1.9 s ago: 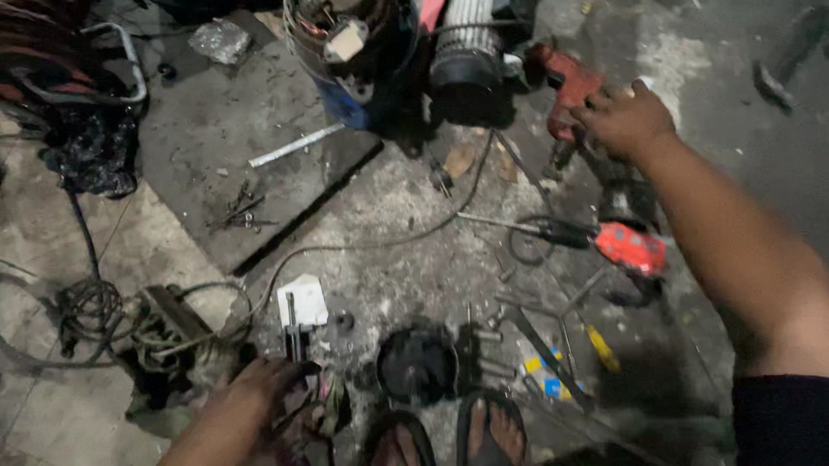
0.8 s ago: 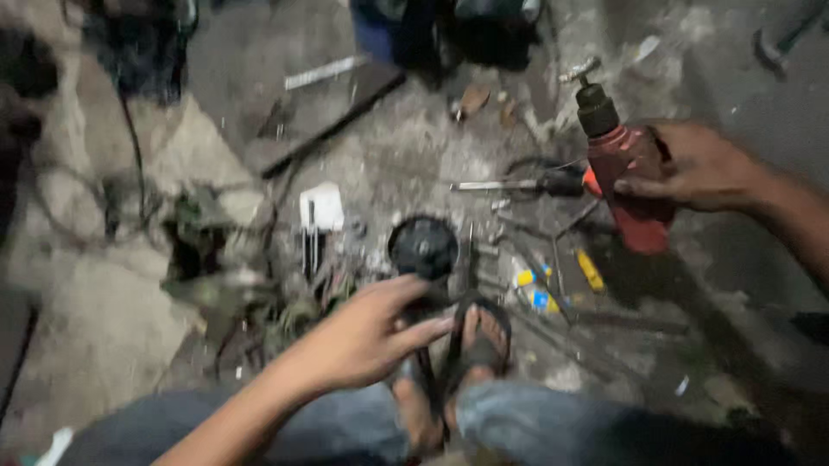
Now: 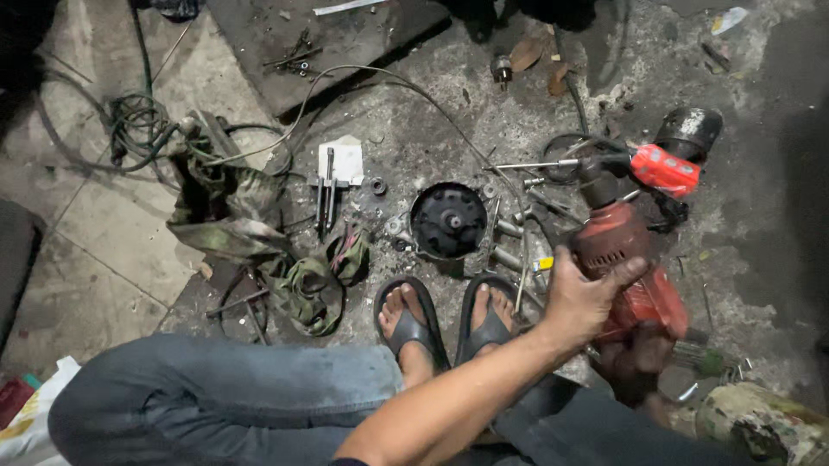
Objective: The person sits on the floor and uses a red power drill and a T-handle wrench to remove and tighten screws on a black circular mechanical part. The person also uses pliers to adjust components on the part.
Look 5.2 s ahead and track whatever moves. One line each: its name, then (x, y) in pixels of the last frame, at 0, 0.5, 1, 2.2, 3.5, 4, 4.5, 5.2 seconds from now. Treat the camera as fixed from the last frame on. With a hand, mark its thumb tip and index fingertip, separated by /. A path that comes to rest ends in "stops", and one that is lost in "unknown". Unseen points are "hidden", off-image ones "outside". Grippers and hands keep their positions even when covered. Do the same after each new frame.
red power drill: (624, 265) (607, 270) (616, 272) (554, 257) (546, 250) (543, 258) (542, 253) (561, 261)
left hand: (642, 265)/(611, 235) (615, 256)/(586, 228) (619, 255)/(575, 228) (453, 267)/(430, 183) (450, 262)/(443, 189) (450, 262)/(443, 190) (450, 261)/(441, 189) (478, 252)/(417, 194)
right hand: (663, 308)/(644, 278) (610, 326)/(624, 293) (609, 329)/(624, 287) (532, 265)/(535, 227) (526, 260)/(533, 214) (526, 265)/(530, 222) (525, 261)/(528, 221) (546, 269)/(556, 224)

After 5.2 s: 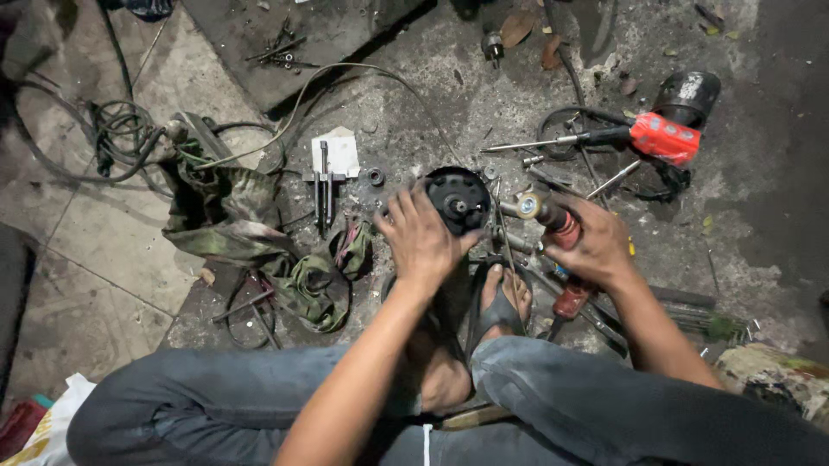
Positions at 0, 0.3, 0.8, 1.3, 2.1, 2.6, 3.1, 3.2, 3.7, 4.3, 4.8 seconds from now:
red power drill: (565, 238) (573, 238) (573, 240) (547, 237) (543, 237) stops
left hand: (481, 235)/(415, 182) (434, 251)/(450, 171) (479, 218)/(403, 196) (445, 257)/(437, 157) (451, 251)/(449, 174) (448, 252)/(454, 172) stops
right hand: (550, 247)/(557, 201) (557, 249)/(569, 208) (554, 249)/(569, 205) (530, 254)/(533, 207) (529, 256)/(530, 206) (529, 257)/(530, 212) (529, 252)/(530, 204) (528, 250)/(531, 203) (524, 261)/(527, 216) (525, 257)/(526, 211) (523, 247)/(524, 210)

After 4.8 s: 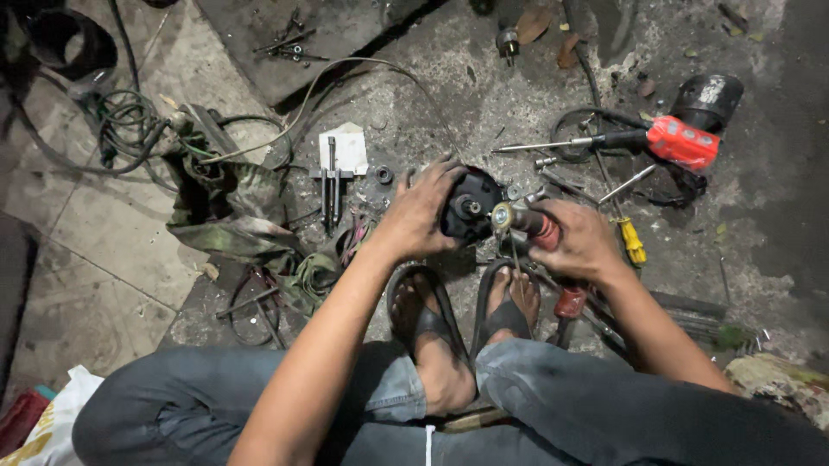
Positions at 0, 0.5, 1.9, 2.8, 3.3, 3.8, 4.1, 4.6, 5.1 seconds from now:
red power drill: (549, 238) (652, 215) (638, 190) (607, 71) (605, 78) stops
left hand: (455, 249)/(463, 168) (568, 291)/(549, 272) (616, 299)/(594, 262) (401, 302)/(384, 297) (330, 254)/(309, 231) (306, 194)/(286, 191) (367, 235)/(353, 203) (438, 242)/(423, 188) (446, 245)/(421, 184)
right hand: (532, 249)/(534, 212) (629, 196)/(649, 170) (608, 218)/(653, 174) (573, 58)/(629, 62) (595, 80)/(672, 31) (639, 99)/(639, 49) (598, 147)/(555, 121) (559, 220)/(551, 199) (559, 223)/(548, 200)

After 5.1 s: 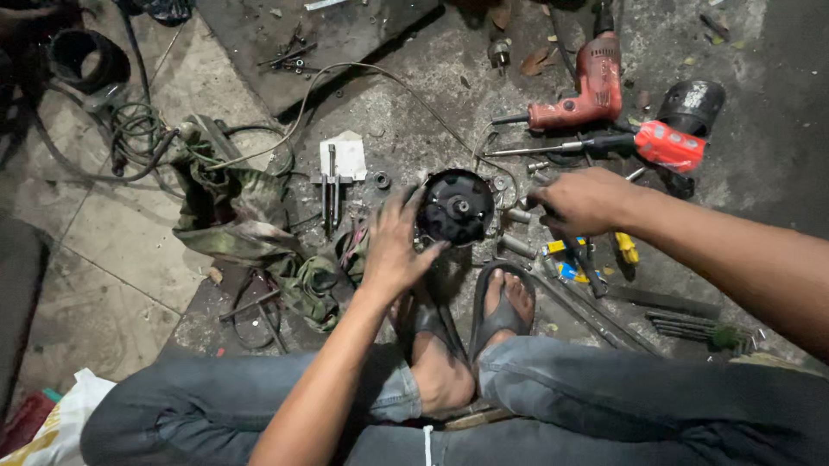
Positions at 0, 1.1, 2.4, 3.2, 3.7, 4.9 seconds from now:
left hand: (442, 247)/(417, 188) (462, 248)/(432, 182) (456, 252)/(457, 171) (444, 257)/(411, 188) (432, 234)/(412, 199) (408, 221)/(395, 228)
right hand: (552, 226)/(542, 204) (562, 234)/(559, 213) (511, 217)/(489, 175) (545, 219)/(527, 185) (558, 223)/(549, 205) (569, 228)/(556, 209)

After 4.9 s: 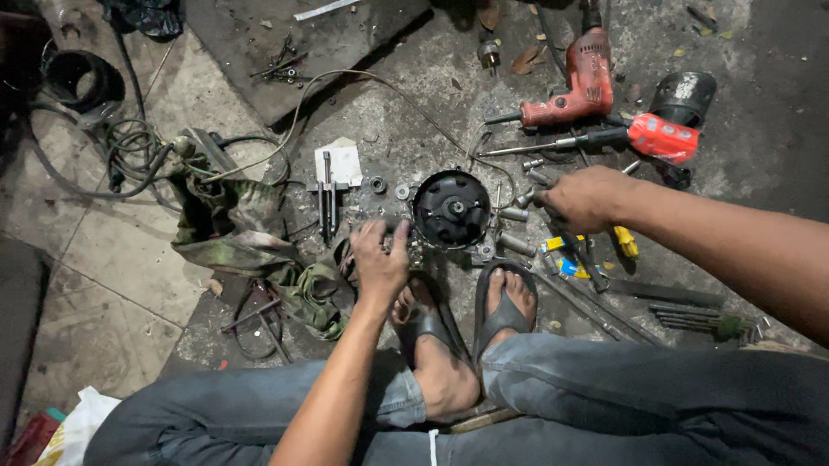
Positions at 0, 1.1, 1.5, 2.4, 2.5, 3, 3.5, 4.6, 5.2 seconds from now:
green camouflage rag: (233, 227) (233, 227) (233, 226) (274, 257) (284, 268) (299, 254) stops
left hand: (406, 224)/(394, 232) (392, 220)/(381, 207) (281, 268)/(251, 229) (244, 256)/(236, 247) (250, 249)/(238, 255) (280, 231)/(251, 212) (429, 233)/(402, 191) (311, 250)/(307, 246) (348, 257)/(338, 252)
right hand: (568, 225)/(554, 206) (568, 221)/(556, 206) (563, 218)/(557, 201) (567, 220)/(556, 201) (568, 220)/(552, 202) (566, 221)/(553, 204) (528, 216)/(505, 185) (556, 218)/(541, 196) (557, 221)/(548, 203)

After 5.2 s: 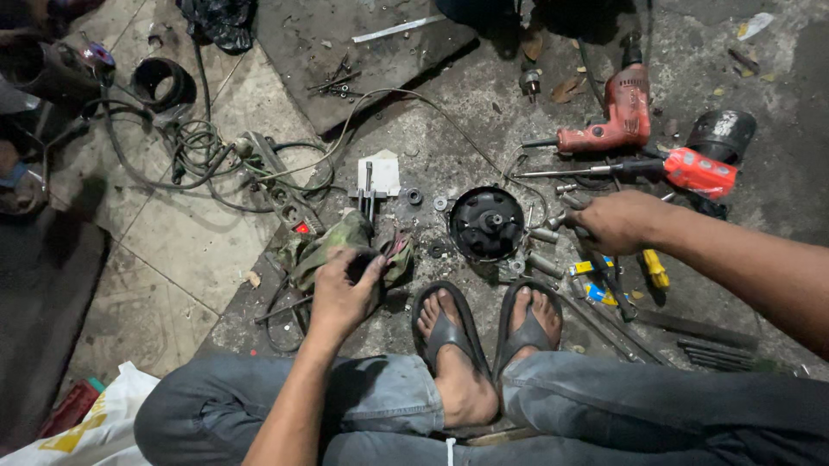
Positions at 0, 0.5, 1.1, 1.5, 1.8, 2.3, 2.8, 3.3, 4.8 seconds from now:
left hand: (381, 261)/(371, 256) (406, 262)/(397, 250) (482, 264)/(460, 200) (494, 260)/(458, 206) (491, 266)/(438, 203) (380, 233)/(368, 251) (405, 269)/(394, 252) (390, 258)/(378, 249) (55, 134)/(69, 134)
right hand: (586, 246)/(577, 228) (574, 243)/(562, 224) (572, 243)/(546, 200) (574, 248)/(553, 213) (575, 249)/(555, 210) (581, 250)/(560, 220) (586, 249)/(572, 228) (587, 248)/(562, 226) (564, 204)/(556, 178)

